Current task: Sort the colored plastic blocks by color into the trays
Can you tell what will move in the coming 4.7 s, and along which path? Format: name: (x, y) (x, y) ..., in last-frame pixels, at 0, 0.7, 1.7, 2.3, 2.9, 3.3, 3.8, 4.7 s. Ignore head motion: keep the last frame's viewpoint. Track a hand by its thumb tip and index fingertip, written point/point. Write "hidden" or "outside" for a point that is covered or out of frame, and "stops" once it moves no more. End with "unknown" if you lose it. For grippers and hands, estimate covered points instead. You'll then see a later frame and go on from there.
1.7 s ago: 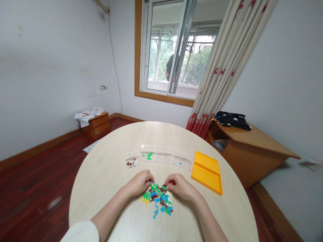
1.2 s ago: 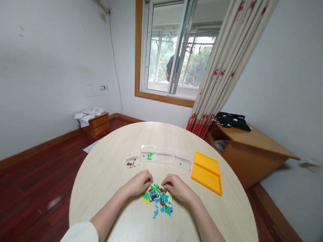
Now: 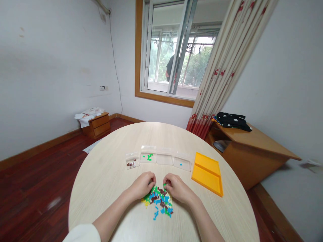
few small green blocks: (165, 186) (162, 178) (157, 178) (156, 178) (153, 161) (151, 154) (148, 155) hidden
left hand: (152, 183)/(156, 185) (153, 176)/(155, 178) (159, 177)/(159, 179) (157, 177)/(156, 180) (155, 165)/(153, 169) (150, 154)/(153, 156) (151, 164)/(152, 165) (156, 176)/(159, 175)
right hand: (168, 186)/(164, 186) (163, 179)/(160, 179) (158, 175)/(157, 179) (156, 178)/(154, 178) (159, 176)/(158, 170) (167, 179)/(163, 178) (168, 187)/(162, 185) (161, 175)/(157, 175)

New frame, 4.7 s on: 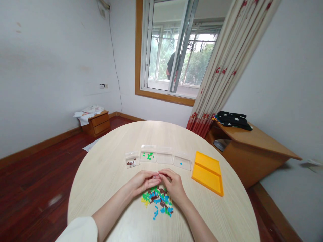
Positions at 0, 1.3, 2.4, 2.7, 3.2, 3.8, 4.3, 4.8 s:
left hand: (156, 175)/(159, 175) (137, 160)/(141, 159) (139, 198)/(141, 194) (148, 196)/(149, 197) (150, 168)/(150, 170) (151, 174)/(155, 172) (144, 167)/(146, 168) (147, 173)/(148, 169)
right hand: (161, 175)/(157, 174) (154, 186)/(147, 187) (166, 182)/(161, 184) (167, 182)/(162, 183) (168, 180)/(162, 179) (165, 175)/(162, 175) (167, 183)/(161, 184) (163, 190)/(158, 191)

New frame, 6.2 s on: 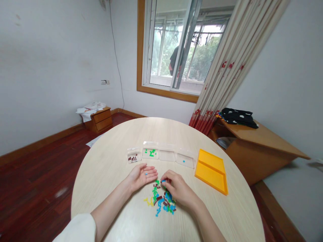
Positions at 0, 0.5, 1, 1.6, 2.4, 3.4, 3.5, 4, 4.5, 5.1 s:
handful of blue blocks: (146, 174) (146, 174) (150, 178) (149, 173) (148, 173) (153, 176) (152, 175) (151, 175) (152, 176) (155, 179)
left hand: (148, 166)/(153, 167) (149, 165)/(154, 167) (154, 169)/(160, 174) (152, 170)/(153, 167) (148, 164)/(155, 168) (149, 165)/(159, 172) (149, 164)/(158, 171) (148, 164)/(157, 170) (149, 164)/(158, 171) (153, 167)/(162, 175)
right hand: (164, 183)/(161, 184) (164, 182)/(162, 182) (162, 177)/(160, 175) (172, 190)/(166, 192) (168, 186)/(164, 190) (167, 178)/(163, 176) (171, 183)/(168, 185) (175, 195)/(169, 196) (171, 187)/(169, 188) (165, 177)/(161, 179)

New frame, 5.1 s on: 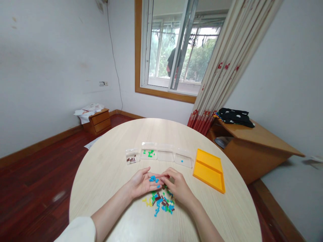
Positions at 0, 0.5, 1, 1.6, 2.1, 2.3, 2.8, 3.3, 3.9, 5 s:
handful of blue blocks: (154, 179) (145, 173) (143, 173) (143, 172) (143, 172) (143, 172) (143, 172) (146, 174) (145, 174) (150, 178)
left hand: (152, 167)/(160, 176) (145, 168)/(146, 167) (145, 168)/(143, 168) (144, 167)/(142, 167) (144, 167)/(142, 167) (144, 167)/(142, 167) (145, 167)/(143, 167) (147, 168)/(149, 168) (148, 169)/(145, 170) (150, 170)/(157, 171)
right hand: (163, 177)/(160, 179) (175, 194)/(170, 197) (178, 193)/(169, 194) (175, 193)/(168, 194) (173, 193)/(167, 194) (173, 192)/(168, 196) (171, 189)/(168, 192) (170, 177)/(169, 180) (166, 184)/(162, 187) (162, 179)/(160, 181)

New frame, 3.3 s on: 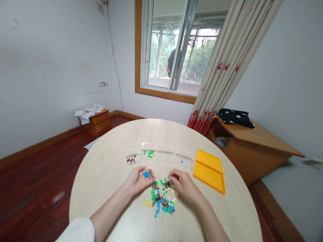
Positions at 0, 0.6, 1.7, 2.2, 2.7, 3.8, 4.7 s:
clear plastic tray: (183, 159) (183, 159) (183, 159) (183, 159) (182, 162) (154, 170) (185, 160)
handful of blue blocks: (146, 175) (145, 175) (150, 179) (150, 180) (147, 177) (149, 170) (184, 156)
left hand: (147, 168)/(150, 169) (149, 170)/(145, 171) (150, 171)/(157, 171) (151, 173)/(156, 172) (146, 168)/(152, 166) (143, 155)/(150, 153) (144, 166)/(143, 165)
right hand: (171, 177)/(169, 181) (166, 185)/(162, 188) (163, 179)/(161, 181) (183, 167)/(181, 164) (188, 167)/(188, 169) (160, 180)/(158, 184) (190, 165)/(189, 165)

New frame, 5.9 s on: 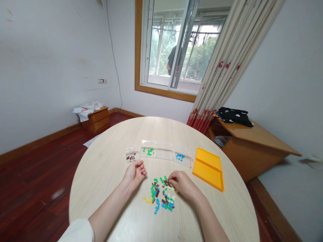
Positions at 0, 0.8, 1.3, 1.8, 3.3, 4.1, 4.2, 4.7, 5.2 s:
handful of green blocks: hidden hidden hidden (162, 180) (146, 171) (145, 172) (145, 172) (150, 176) (146, 173)
left hand: (143, 164)/(141, 162) (143, 163)/(140, 163) (142, 163)/(140, 162) (142, 163)/(139, 162) (147, 168)/(149, 164) (147, 168)/(148, 164) (147, 168)/(148, 164) (150, 168)/(155, 168) (148, 169)/(152, 166)
right hand: (172, 180)/(168, 184) (171, 180)/(168, 184) (168, 179)/(164, 182) (163, 180)/(159, 182) (164, 174)/(165, 176) (165, 178)/(162, 179) (165, 179)/(162, 178) (163, 170)/(163, 169) (165, 176)/(161, 177)

